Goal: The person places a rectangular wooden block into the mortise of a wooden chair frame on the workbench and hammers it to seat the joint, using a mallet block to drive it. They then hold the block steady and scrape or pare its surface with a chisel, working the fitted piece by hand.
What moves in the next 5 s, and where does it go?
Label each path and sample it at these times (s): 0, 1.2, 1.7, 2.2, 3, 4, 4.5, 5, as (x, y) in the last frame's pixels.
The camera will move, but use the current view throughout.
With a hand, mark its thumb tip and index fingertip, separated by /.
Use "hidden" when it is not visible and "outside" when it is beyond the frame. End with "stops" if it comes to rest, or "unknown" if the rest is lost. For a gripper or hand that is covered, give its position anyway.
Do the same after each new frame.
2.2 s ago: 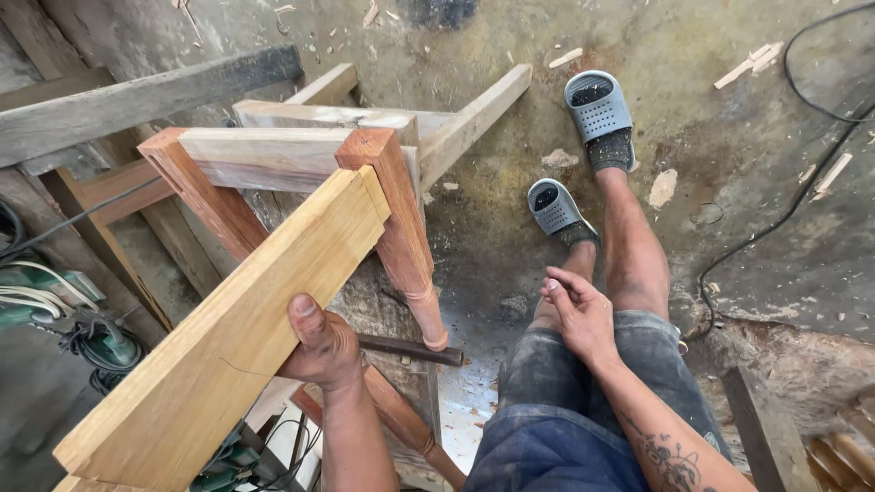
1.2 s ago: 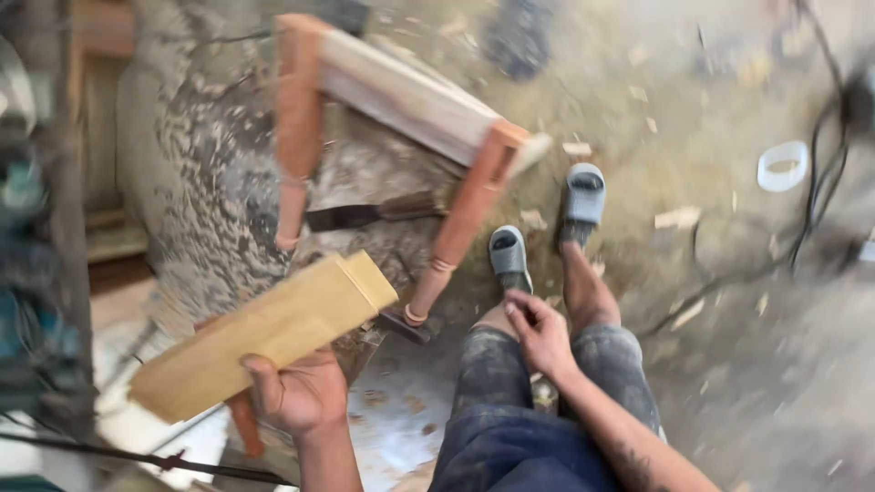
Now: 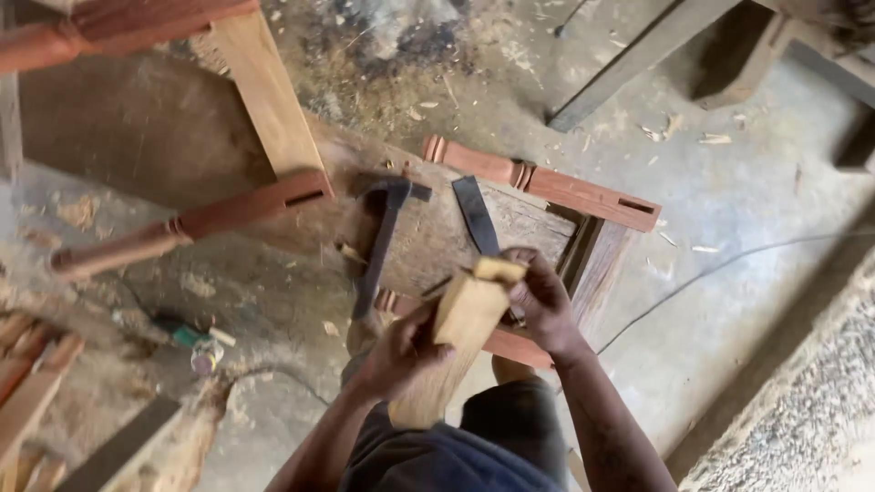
pale yellow wooden board with tenons: (455, 339) (492, 252) (513, 259) stops
dark metal claw hammer: (383, 239) (383, 239) (383, 239) (387, 236) (468, 168) (348, 116) hidden hidden
wide chisel with wooden handle: (485, 239) (596, 197) (419, 271) (199, 404) (304, 209) (319, 181) stops
left hand: (455, 348)/(452, 292) (497, 250)/(461, 261) (433, 290)/(405, 281) (177, 393)/(192, 381) (262, 188)/(267, 185) (289, 163)/(283, 160) (295, 166)/(294, 169) (300, 172)/(301, 176)
right hand: (497, 299)/(505, 260) (650, 266)/(646, 230) (394, 306)/(371, 238) (372, 226)/(375, 230) (459, 189)/(461, 180) (358, 147)/(357, 133) unknown

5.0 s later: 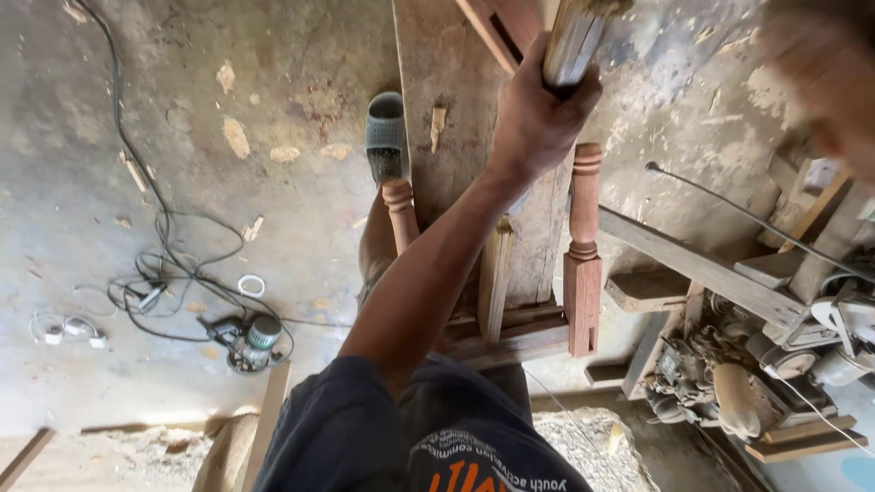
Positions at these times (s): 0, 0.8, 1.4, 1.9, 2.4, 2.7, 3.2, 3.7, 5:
dark metal claw hammer: hidden (843, 134) (768, 108) (736, 74) (830, 80) (815, 79) (792, 219) (707, 335) (748, 287)
wide chisel with wooden handle: (561, 85) (561, 102) (564, 111) (567, 114) (564, 112) (569, 114) (576, 148) (597, 218) (564, 144)
left hand: (597, 73)/(580, 67) (605, 78)/(590, 57) (610, 104)/(590, 83) (606, 104)/(593, 81) (600, 111)/(583, 95) (599, 111)/(582, 96) (618, 148)/(603, 91) (632, 231)/(635, 188) (612, 138)/(596, 115)
right hand: (696, 94)/(704, 96) (813, 202)/(781, 172) (743, 189)/(746, 172) (722, 119)/(725, 108) (746, 124)/(759, 160) (761, 110)/(749, 92) (768, 260)/(743, 240) (702, 353)/(681, 334) (726, 352)/(757, 294)

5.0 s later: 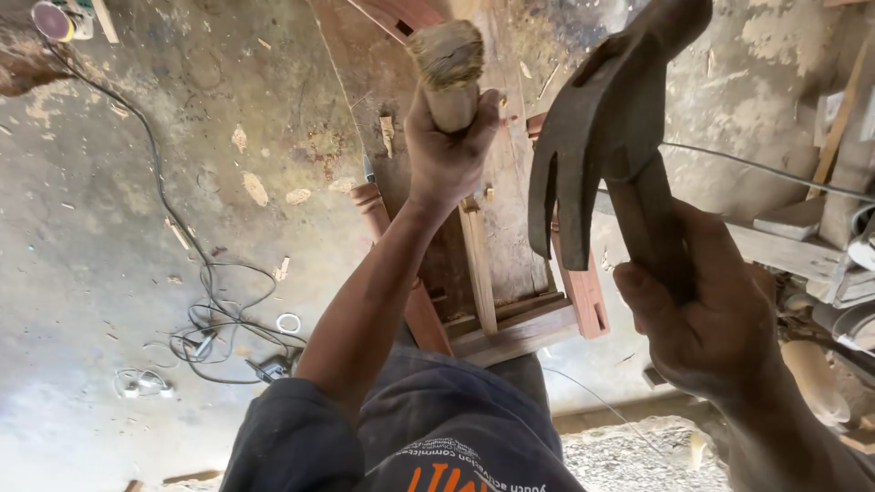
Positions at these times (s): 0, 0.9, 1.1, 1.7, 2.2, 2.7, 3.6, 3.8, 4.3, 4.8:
pale yellow wooden board with tenons: (479, 267) (479, 267) (479, 267) (479, 267) (479, 267) (479, 267) (479, 259) (471, 258) (467, 257) (454, 257)
dark metal claw hammer: (645, 205) (580, 50) (646, 11) (583, 28) (619, 23) (604, 273) (567, 335) (569, 331) (555, 289) (487, 168)
wide chisel with wooden handle: (453, 109) (485, 93) (485, 94) (481, 98) (497, 84) (563, 343) (537, 392) (537, 388) (536, 328) (493, 224)
left hand: (493, 93)/(475, 76) (493, 75)/(476, 54) (495, 77)/(476, 60) (494, 68)/(476, 47) (504, 73)/(491, 59) (589, 358)/(607, 350) (471, 202)/(463, 199) (454, 204)/(449, 203) (437, 196)/(434, 197) (419, 202)/(416, 197)
right hand: (626, 270)/(650, 208) (536, 104)/(543, 36) (557, 94)/(553, 23) (561, 55)/outside (560, 52)/(567, 37) (615, 300)/(586, 277) (556, 365)/(569, 326) (557, 362)/(570, 323) (546, 302)/(570, 265) (481, 210)/(503, 167)

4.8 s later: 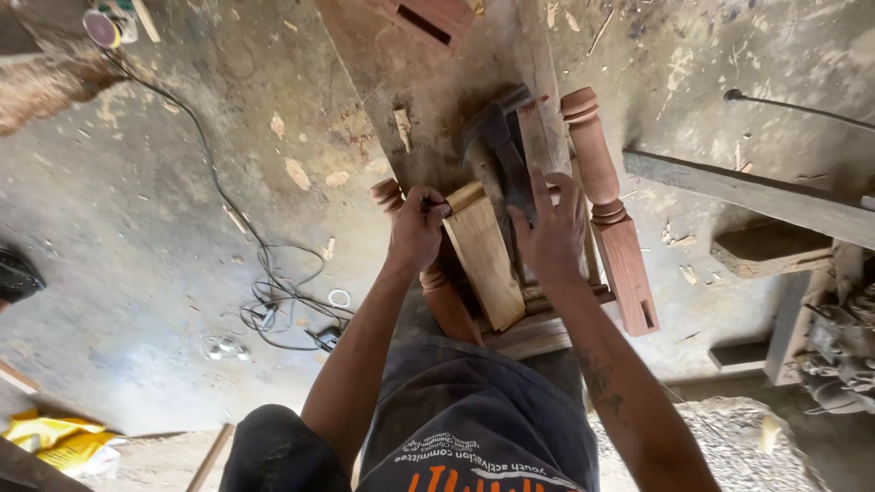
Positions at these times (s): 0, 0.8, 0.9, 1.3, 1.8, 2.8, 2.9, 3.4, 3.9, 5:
pale yellow wooden board with tenons: (484, 257) (487, 313) (505, 350) outside outside (433, 452) (433, 452) (456, 463) (455, 463) (458, 457)
dark metal claw hammer: (517, 161) (525, 178) stops
left hand: (442, 207)/(438, 201) (406, 300)/(402, 290) (371, 315)/(366, 305) outside/(505, 473) (416, 473)/(410, 462) (475, 404)/(463, 384) (476, 399)/(465, 386) (488, 392)/(473, 398) (487, 391)/(475, 395) (488, 388)/(476, 391)
right hand: (507, 213)/(530, 167) (465, 320)/(505, 280) (489, 353)/(530, 310) outside outside (474, 432)/(484, 412) (480, 428)/(487, 409) (499, 422)/(495, 397) (504, 421)/(499, 398) (504, 414)/(497, 395)

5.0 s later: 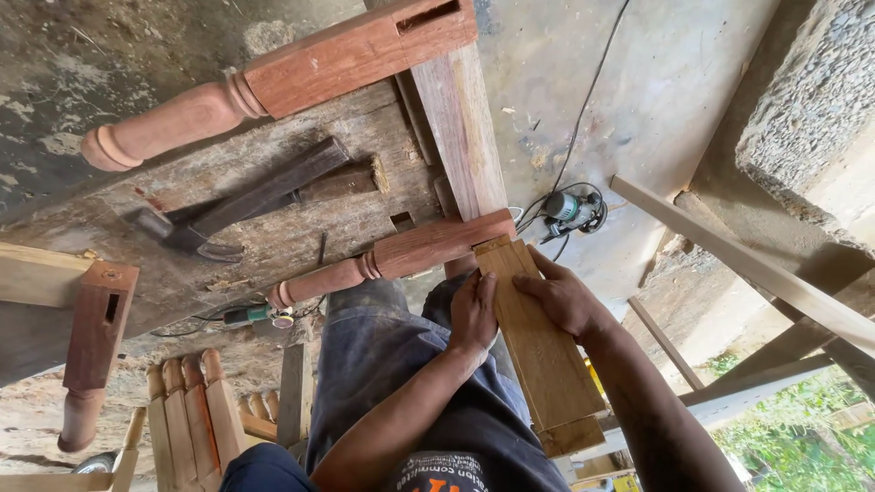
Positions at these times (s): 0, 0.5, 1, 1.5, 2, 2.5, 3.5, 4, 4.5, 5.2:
pale yellow wooden board with tenons: (540, 344) (433, 286) (370, 327) (322, 324) (326, 311) (316, 280) (474, 339) (556, 310) (541, 336) (549, 328)
left hand: (491, 276)/(504, 276) (454, 353)/(406, 277) (323, 337)/(335, 282) (298, 340)/(299, 312) (304, 323)/(313, 300) (322, 249)/(302, 308) (432, 374)/(426, 335) (510, 318)/(491, 287) (496, 334)/(511, 293) (539, 475)/(520, 406)
right hand: (517, 281)/(524, 250) (474, 339)/(497, 263) (435, 346)/(397, 305) (359, 251)/(320, 228) (353, 240)/(308, 220) (352, 224)/(301, 200) (492, 327)/(502, 286) (610, 306)/(610, 314) (564, 347)/(556, 348) (559, 332)/(546, 326)

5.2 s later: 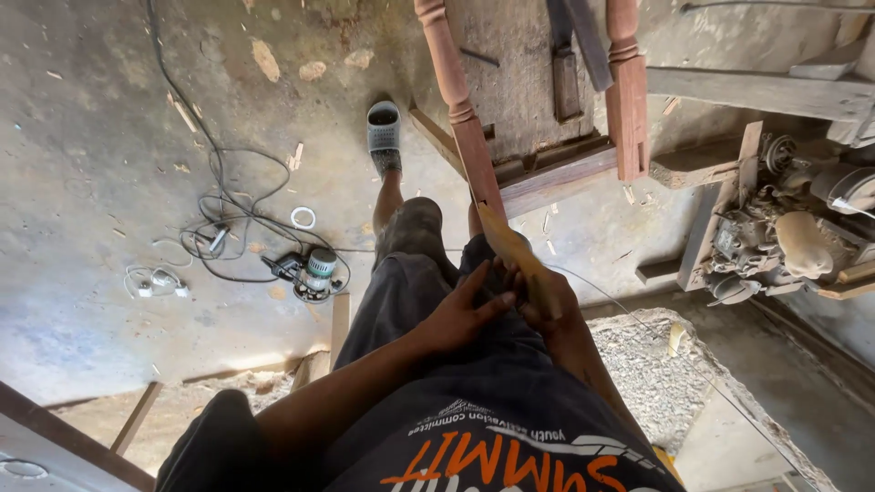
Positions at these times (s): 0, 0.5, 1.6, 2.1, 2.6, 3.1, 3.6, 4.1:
pale yellow wooden board with tenons: (520, 260) (517, 254) (517, 262) (516, 262) (543, 111) (526, 26) (529, 27) (536, 26)
dark metal claw hammer: (585, 30) (585, 30) (585, 30) (585, 30) (585, 30) (585, 30) outside outside
left hand: (505, 294)/(488, 261) (465, 355)/(463, 307) (445, 326)/(438, 295) (454, 312)/(445, 284) (592, 122)/(510, 70) (562, 47)/(493, 32) stops
right hand: (533, 266)/(509, 258) (522, 270)/(497, 261) (523, 265)/(503, 257) (525, 262)/(503, 259) (566, 143)/(580, 95) (571, 63)/(621, 5) (571, 45)/(603, 7) (597, 44)/outside

